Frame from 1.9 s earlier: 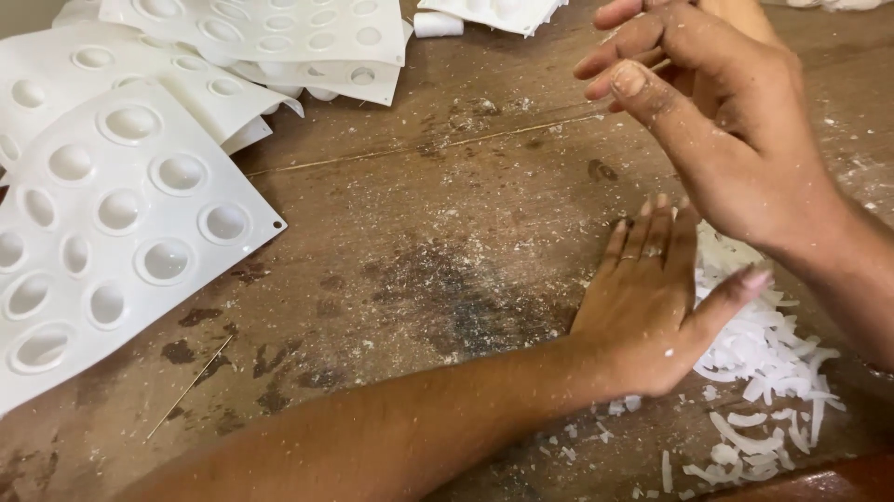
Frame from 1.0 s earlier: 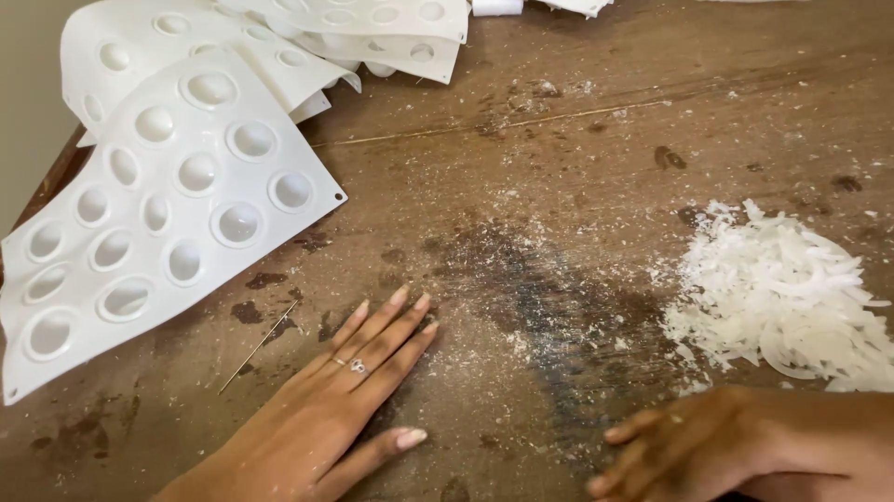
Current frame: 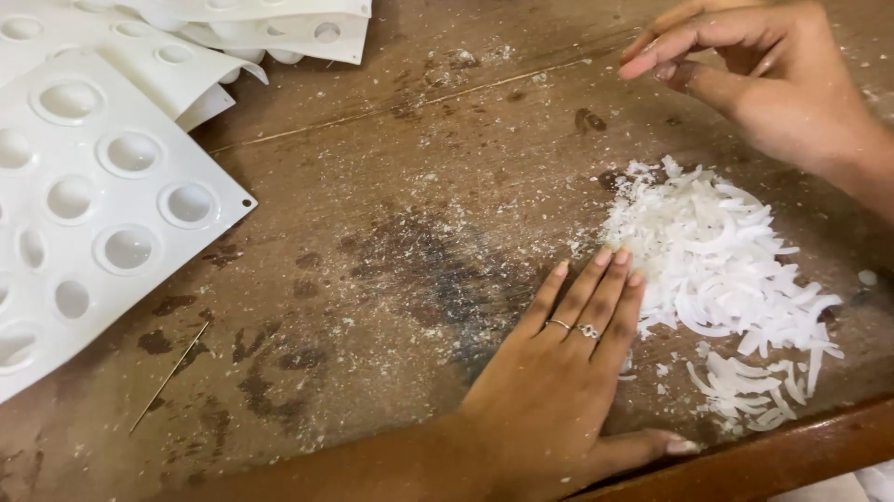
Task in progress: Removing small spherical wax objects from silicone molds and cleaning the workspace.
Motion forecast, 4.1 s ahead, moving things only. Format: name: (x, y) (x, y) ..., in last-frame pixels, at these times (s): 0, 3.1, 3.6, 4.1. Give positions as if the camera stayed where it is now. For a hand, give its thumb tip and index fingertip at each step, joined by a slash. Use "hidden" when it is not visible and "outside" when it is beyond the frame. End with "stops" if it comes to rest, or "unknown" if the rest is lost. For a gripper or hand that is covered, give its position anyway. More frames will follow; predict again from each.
pile of white wax shavings: (710, 265) (722, 311) stops
left hand: (680, 449)/(632, 281) (310, 361)/(270, 266) (621, 186)/(592, 123) (636, 161)/(638, 87)

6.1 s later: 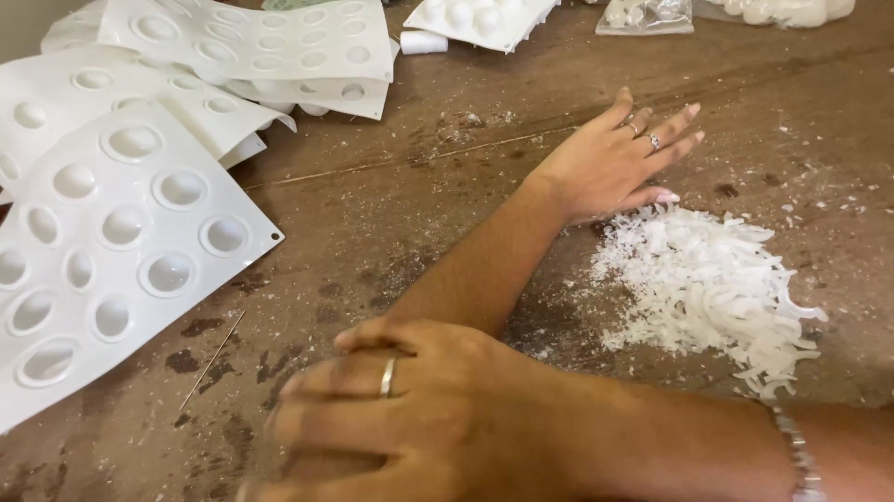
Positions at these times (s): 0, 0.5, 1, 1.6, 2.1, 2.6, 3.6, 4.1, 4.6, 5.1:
left hand: (666, 198)/(693, 138) (627, 79)/(624, 43) (654, 72)/outside (480, 29)/(491, 14) (495, 79)/(469, 58) (372, 58)/(305, 37) (621, 188)/(622, 161) (514, 102)/(489, 79) (648, 132)/(630, 141) (428, 81)/(440, 106)
right hand: (423, 278)/(402, 222) (604, 108)/(639, 64) (684, 19)/outside (653, 90)/outside (494, 228)/(496, 120) (473, 191)/(496, 51) (476, 197)/(489, 211) (436, 189)/(441, 182) (447, 202)/(449, 193) (391, 344)/(355, 310)

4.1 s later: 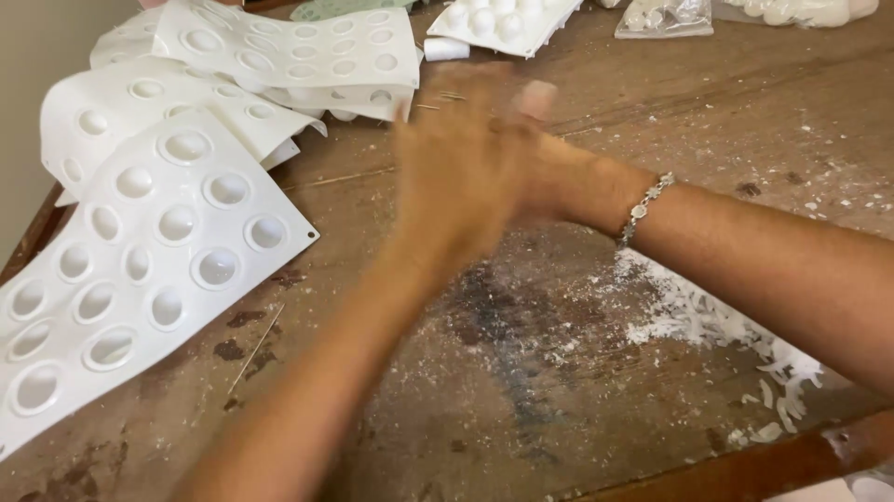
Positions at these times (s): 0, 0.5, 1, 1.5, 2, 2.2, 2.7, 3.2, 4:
left hand: (528, 104)/(504, 83) (661, 131)/(643, 141) (444, 85)/(455, 109) (459, 47)/(469, 49) (517, 106)/(494, 101) (532, 114)/(501, 90) (573, 128)/(553, 84) (552, 159)/(567, 119) (568, 146)/(580, 98)
right hand: (452, 189)/(456, 182) (462, 202)/(463, 193) (410, 334)/(376, 303) (442, 278)/(435, 184) (499, 182)/(488, 92) (482, 192)/(479, 119) (482, 188)/(488, 117) (485, 244)/(494, 159) (501, 244)/(493, 142)

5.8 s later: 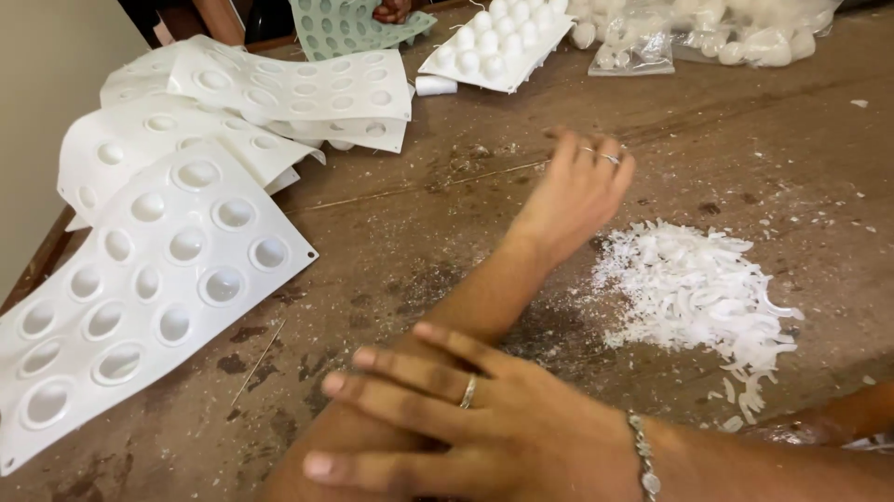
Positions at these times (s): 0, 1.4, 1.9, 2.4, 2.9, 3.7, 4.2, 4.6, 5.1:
pile of white wax shavings: (691, 293) (691, 293) (691, 293) (691, 293) (691, 293) (691, 293) (732, 303) (714, 288) (705, 287)
left hand: (576, 195)/(585, 165) (626, 288)/(661, 257) (583, 263)/(590, 251) (473, 43)/(528, 52) (440, 94)/(556, 55) (450, 281)/(415, 226) (722, 241)/(648, 215) (562, 151)/(529, 133) (688, 203)/(678, 193)
right hand: (459, 304)/(462, 183) (495, 303)/(421, 298) (534, 268)/(495, 216) (500, 208)/(492, 130) (577, 155)/(646, 49) (748, 67)/(736, 36) (848, 44)/(780, 9) (890, 20)/(820, 3) (876, 22)/(812, 6)

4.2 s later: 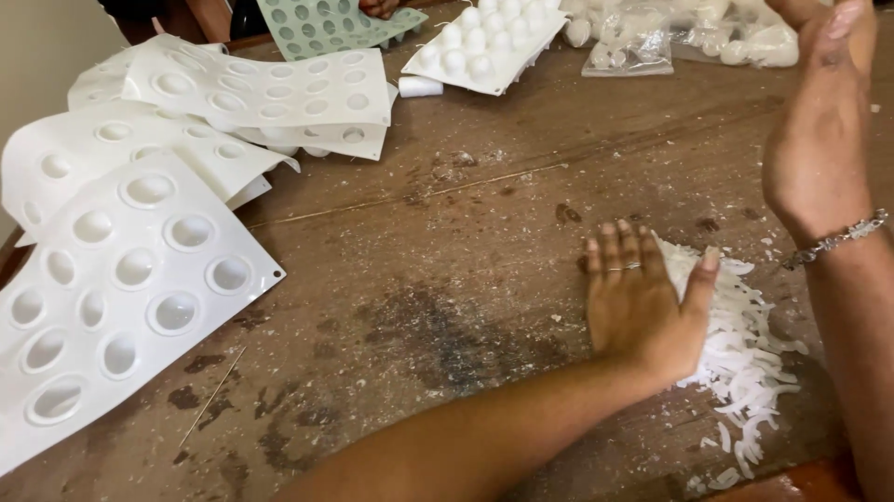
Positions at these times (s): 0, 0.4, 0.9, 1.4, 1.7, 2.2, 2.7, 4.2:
pile of white wax shavings: (719, 328) (700, 311) (691, 310) (701, 287) (701, 315) (703, 310) (759, 310) (781, 260)
left hand: (710, 255)/(633, 224) (540, 155)/(508, 133) (673, 214)/(666, 198) (544, 138)/(505, 112) (722, 220)/(700, 181) (644, 334)/(574, 230) (809, 235)/(713, 202) (810, 341)/(737, 214)
right hand: (852, 39)/outside outside (885, 12)/outside (842, 6)/(777, 0) (850, 18)/(777, 7) outside outside/(837, 178) outside

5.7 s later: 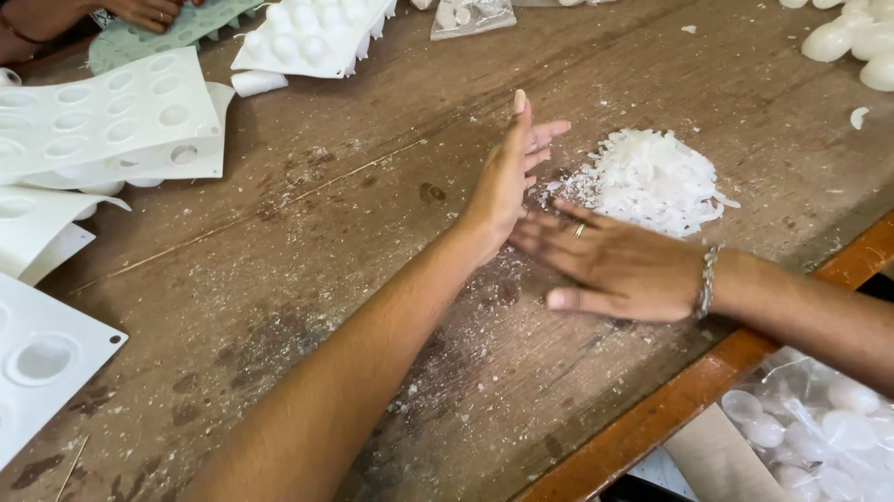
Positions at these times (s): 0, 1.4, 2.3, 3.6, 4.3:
left hand: (520, 106)/(572, 127) (582, 0)/outside (599, 29)/outside (266, 374)/(286, 270) (100, 399)/(154, 275)
right hand: (555, 305)/(520, 241) (690, 38)/(614, 82) outside/(614, 13) (389, 358)/(369, 271) outside

